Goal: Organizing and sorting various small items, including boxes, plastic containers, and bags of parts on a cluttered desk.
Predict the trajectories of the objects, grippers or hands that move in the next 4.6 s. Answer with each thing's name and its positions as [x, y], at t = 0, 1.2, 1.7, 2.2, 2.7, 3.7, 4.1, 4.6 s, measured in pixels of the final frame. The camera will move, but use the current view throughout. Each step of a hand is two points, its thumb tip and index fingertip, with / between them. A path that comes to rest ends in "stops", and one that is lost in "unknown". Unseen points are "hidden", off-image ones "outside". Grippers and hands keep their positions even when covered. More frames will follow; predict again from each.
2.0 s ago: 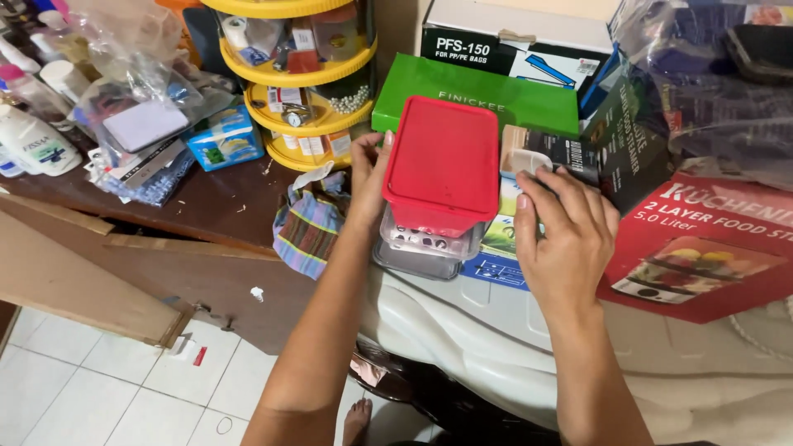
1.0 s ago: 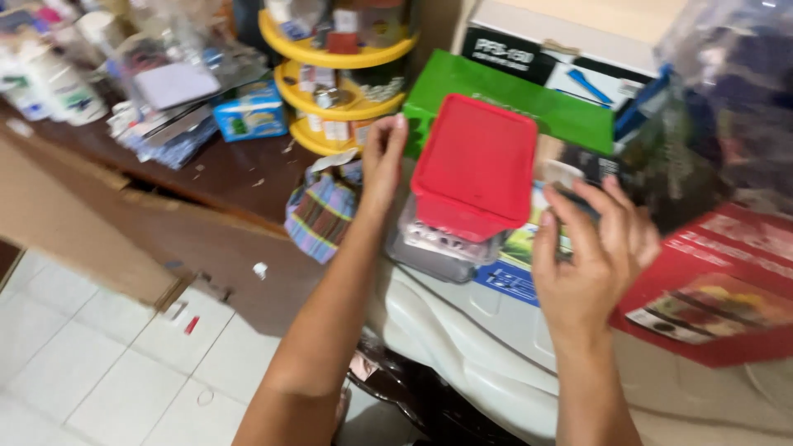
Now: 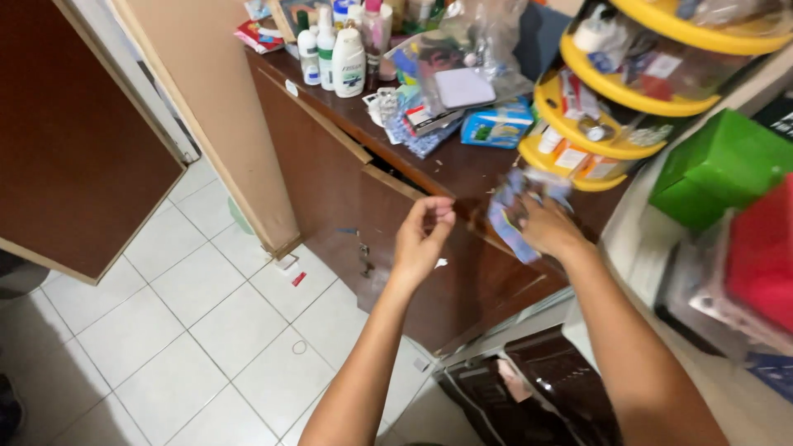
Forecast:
striped plaid cloth: [520, 216] [489, 191] stops
crumpled clear plastic bag of small parts: [486, 37] [491, 9] outside outside outside outside [550, 7] [692, 101]
left hand: [451, 214]/[448, 201] [430, 68]/[443, 68] [445, 30]/outside [484, 25]/[502, 2] [448, 39]/[477, 6] outside [522, 60]/[520, 32] [650, 129]/[686, 79]
right hand: [521, 219]/[523, 193] [511, 1]/[535, 6] outside outside outside outside [545, 27]/[586, 13] [708, 105]/[771, 101]

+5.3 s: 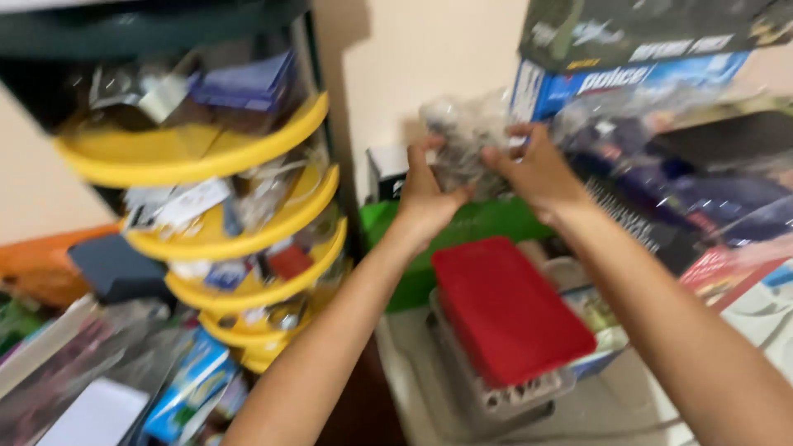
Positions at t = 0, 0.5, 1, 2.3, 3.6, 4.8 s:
crumpled clear plastic bag of small parts: [466, 142] [490, 107] [484, 129] [488, 115] [494, 99] [494, 107]
left hand: [476, 183]/[443, 140] [498, 148]/[484, 129] [494, 162]/[475, 124] [489, 154]/[482, 136] [503, 119]/[471, 89] [306, 283]/[319, 250]
right hand: [482, 150]/[510, 132] [510, 137]/[513, 106] [502, 163]/[507, 124] [503, 136]/[516, 117] [516, 143]/[515, 107] [350, 284]/[341, 260]

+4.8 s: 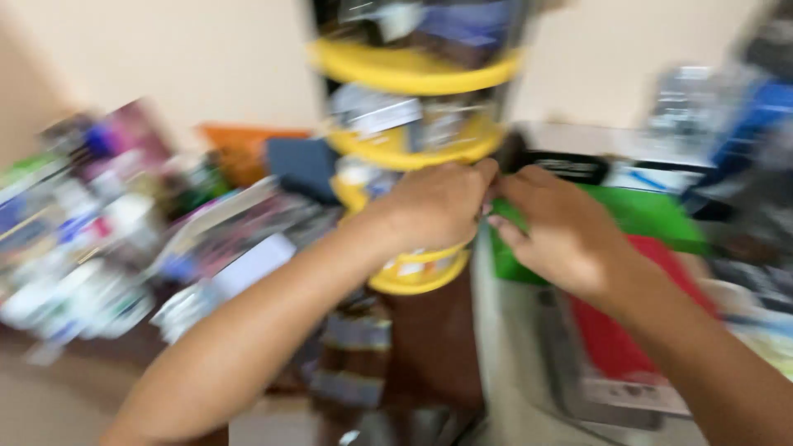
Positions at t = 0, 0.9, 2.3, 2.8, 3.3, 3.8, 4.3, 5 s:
flat clear packet of items with white pad: [242, 248] [224, 249] [486, 119] [655, 155] [607, 204] stops
left hand: [470, 207]/[484, 186] [212, 264]/[178, 230] [393, 166]/[367, 95] [588, 162]/[613, 151] [570, 246]/[605, 209] [585, 240]/[588, 194] [471, 238]/[484, 229] [214, 263]/[205, 248]
right hand: [499, 225]/[495, 203] [284, 227]/[314, 214] [609, 125]/[639, 84] [678, 198]/[694, 171] [647, 229]/[631, 217] [662, 234]/[666, 211] [574, 208]/[566, 191] [286, 248]/[292, 228]

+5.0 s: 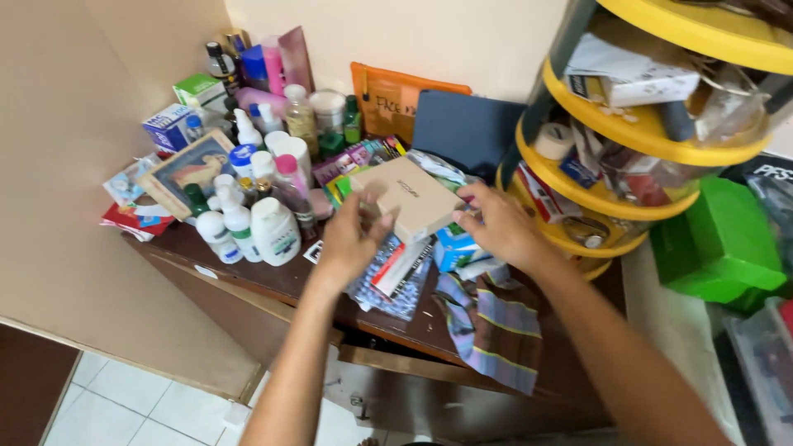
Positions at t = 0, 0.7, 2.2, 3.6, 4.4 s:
striped plaid cloth: [492, 330] [483, 329] [473, 294] stops
flat beige cardboard box: [406, 197] [404, 169] [518, 190] outside outside
left hand: [396, 221]/[380, 203] [392, 208]/[371, 188] [483, 229]/[476, 188] [767, 143]/[752, 133] outside
right hand: [458, 216]/[460, 195] [470, 342]/[472, 301] [544, 265]/[537, 232] outside outside

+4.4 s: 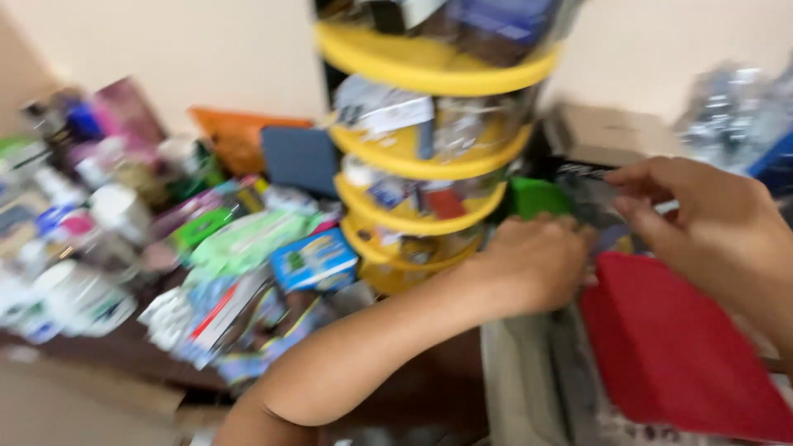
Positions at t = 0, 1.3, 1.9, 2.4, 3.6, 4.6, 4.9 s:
striped plaid cloth: [273, 337] [338, 297] [271, 273] [297, 294] [309, 339] stops
small blue taped box: [313, 260] [319, 263] [284, 244] [284, 219] [406, 259] [698, 274] [697, 271]
left hand: [595, 279]/[588, 247] [291, 300]/[290, 247] [272, 302]/[257, 228] [259, 261]/[212, 213] [358, 295]/[357, 234] [663, 333]/[619, 239] [652, 324]/[604, 235]
right hand: [629, 207]/[613, 182] [384, 308]/[380, 263] [297, 265]/[287, 244] [330, 266]/[332, 250] [411, 331]/[418, 304] [737, 335]/[767, 253] [744, 325]/[749, 245]

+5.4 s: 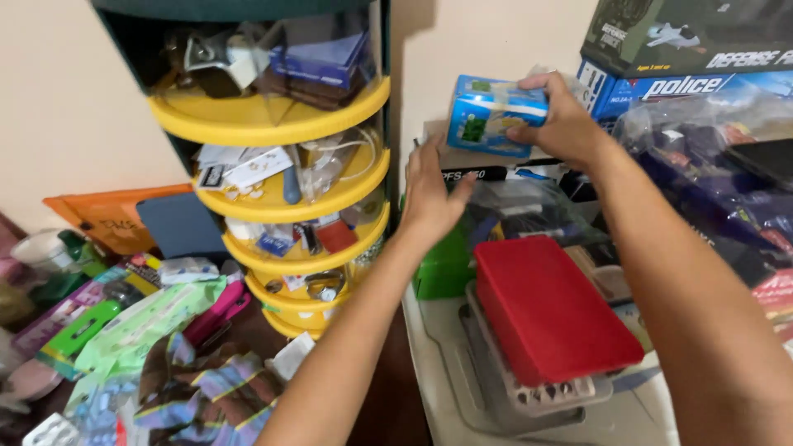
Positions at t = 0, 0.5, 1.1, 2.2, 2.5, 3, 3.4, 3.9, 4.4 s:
striped plaid cloth: [206, 395] [206, 395] [206, 395] [174, 433] [169, 367] [150, 361] [181, 351] [140, 359] [225, 311]
small blue taped box: [497, 116] [480, 119] [470, 108] [470, 108] hidden hidden hidden hidden hidden
red, white and black staple wire box: outside outside outside outside [145, 417] [144, 379] [166, 359] [166, 333] [189, 330]
left hand: [472, 173]/[439, 134] [471, 163]/[445, 123] [471, 159]/[456, 122] [115, 388]/[130, 349] outside/[91, 386] [117, 417]/[49, 365] [127, 386]/[98, 361] [172, 359]/[114, 330] [186, 368]/[140, 341]
right hand: [511, 135]/[520, 91] [504, 131]/[520, 87] [500, 150]/[495, 124] [191, 438]/[154, 374] [205, 331]/[167, 327] [149, 381]/[178, 332] [196, 357]/[184, 302] [112, 327]/[178, 285] [234, 299]/[234, 288]

